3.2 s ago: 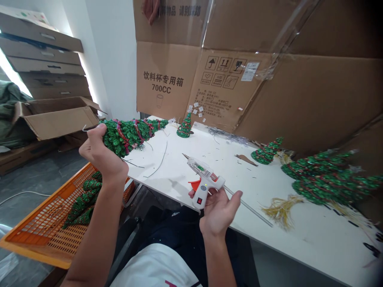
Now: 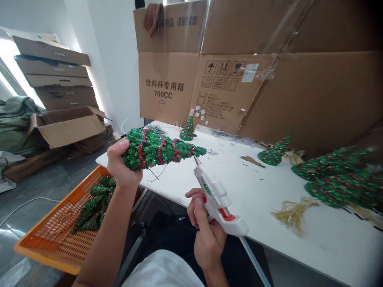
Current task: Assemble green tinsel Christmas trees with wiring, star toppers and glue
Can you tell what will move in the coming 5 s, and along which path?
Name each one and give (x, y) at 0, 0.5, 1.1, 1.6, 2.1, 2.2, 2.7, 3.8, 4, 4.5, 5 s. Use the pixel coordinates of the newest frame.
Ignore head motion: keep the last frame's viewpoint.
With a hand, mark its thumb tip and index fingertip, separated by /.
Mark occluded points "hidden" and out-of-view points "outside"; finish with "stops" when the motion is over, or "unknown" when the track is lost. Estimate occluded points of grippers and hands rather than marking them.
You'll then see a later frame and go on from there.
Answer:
green tinsel Christmas tree with red garland and silver star: (158, 149) (159, 150) (160, 150) (156, 148) (149, 146) (155, 149) (184, 162) (239, 201) (236, 207) (238, 211) (249, 203)
white hot glue gun with red trigger: (215, 198) (215, 197) (215, 195) (216, 187) (204, 170) (200, 172) (198, 176) hidden hidden hidden hidden
left hand: (126, 137)/(128, 154) (130, 138)/(133, 150) (130, 139)/(132, 150) (128, 140)/(127, 146) (124, 141)/(120, 146) (131, 143)/(126, 146) (160, 152)/(155, 160) (198, 165)/(200, 190) (199, 173)/(187, 202) (197, 175)/(183, 203) (207, 164)/(205, 181)
right hand: (198, 198)/(189, 197) (197, 197)/(192, 208) (198, 196)/(191, 205) (203, 188)/(197, 184) (205, 181)/(206, 174) (201, 180)/(203, 173) (201, 179)/(202, 180) (317, 226)/(282, 200) (304, 223)/(273, 199) (309, 228)/(280, 205) (337, 246)/(298, 207)

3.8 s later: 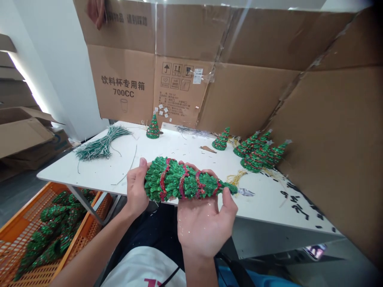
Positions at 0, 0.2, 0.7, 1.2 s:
green tinsel Christmas tree with red garland and silver star: (180, 181) (177, 186) (178, 189) (188, 181)
left hand: (145, 158)/(153, 180) (144, 164)/(142, 193) (143, 167)/(138, 195) (158, 156)/(160, 171)
right hand: (224, 185)/(206, 173) (219, 185)/(202, 173) (220, 187)/(204, 176) (232, 193)/(215, 175)

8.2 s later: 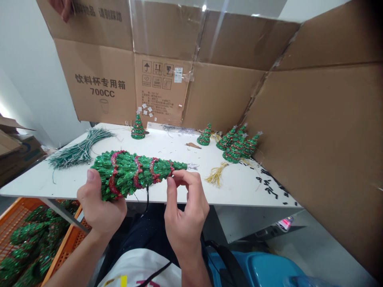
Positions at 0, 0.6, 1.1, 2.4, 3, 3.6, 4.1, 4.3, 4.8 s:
green tinsel Christmas tree with red garland and silver star: (133, 172) (135, 170) (135, 171) (132, 171) (127, 169) (117, 160) (103, 158) (92, 155) (92, 154)
white hot glue gun with red trigger: hidden hidden hidden hidden hidden (144, 175) (148, 172) (171, 157) (171, 176)
right hand: (174, 180)/(171, 177) (171, 183)/(169, 175) (175, 193)/(170, 188) (170, 181)/(166, 178) (170, 182)/(162, 177) (159, 171)/(160, 171) (148, 176)/(153, 166) (166, 164)/(170, 159) (163, 180)/(154, 177)

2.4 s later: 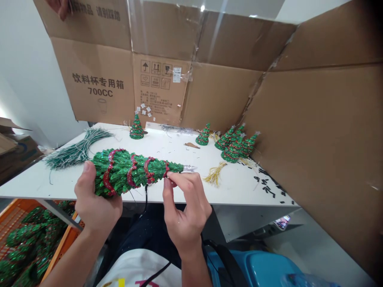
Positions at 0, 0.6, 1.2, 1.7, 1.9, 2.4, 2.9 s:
green tinsel Christmas tree with red garland and silver star: (130, 171) (125, 169) (116, 159) (101, 158) (90, 155) (89, 154) (85, 155)
white hot glue gun with red trigger: hidden hidden (143, 175) (147, 172) (170, 157) (171, 176) (159, 179)
left hand: (88, 158)/(100, 160) (80, 157)/(92, 161) (71, 148)/(83, 151) (43, 144)/(64, 145) (21, 143)/(49, 144) (21, 146)/(46, 151) (10, 145)/(44, 152)
right hand: (169, 181)/(164, 178) (168, 182)/(161, 177) (158, 171)/(159, 171) (146, 176)/(152, 166) (165, 164)/(169, 159) (162, 180)/(153, 177) (150, 182)/(148, 178)

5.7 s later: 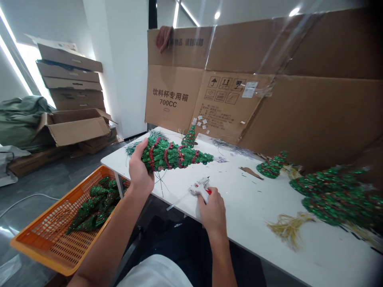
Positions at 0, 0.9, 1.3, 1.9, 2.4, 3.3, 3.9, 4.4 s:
green tinsel Christmas tree with red garland and silver star: (172, 156) (192, 172) (207, 184) (199, 177) (201, 181) (199, 188) stops
white hot glue gun with red trigger: (200, 188) (206, 201) (206, 201) (206, 201) (206, 201) hidden hidden hidden
left hand: (148, 137)/(152, 142) (168, 150)/(167, 155) (184, 159)/(185, 167) (177, 155)/(178, 164) (179, 158)/(179, 170) (186, 161)/(174, 180) (189, 164)/(178, 182) (190, 164)/(177, 182)
right hand: (202, 194)/(205, 189) (225, 197)/(236, 193) (236, 205)/(247, 204) (259, 210)/(264, 210) (236, 203)/(235, 198) (226, 211)/(222, 199) (223, 213)/(218, 204) (225, 212)/(219, 205)

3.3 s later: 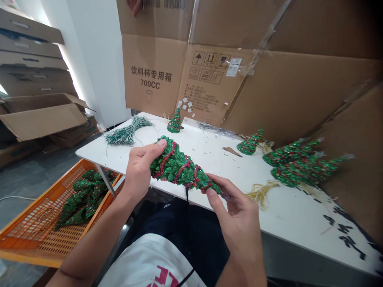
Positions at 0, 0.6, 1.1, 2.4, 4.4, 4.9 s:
left hand: (165, 142)/(154, 163) (169, 144)/(158, 165) (169, 145)/(157, 165) (169, 145)/(162, 168) (167, 147)/(149, 171) (173, 150)/(156, 174)

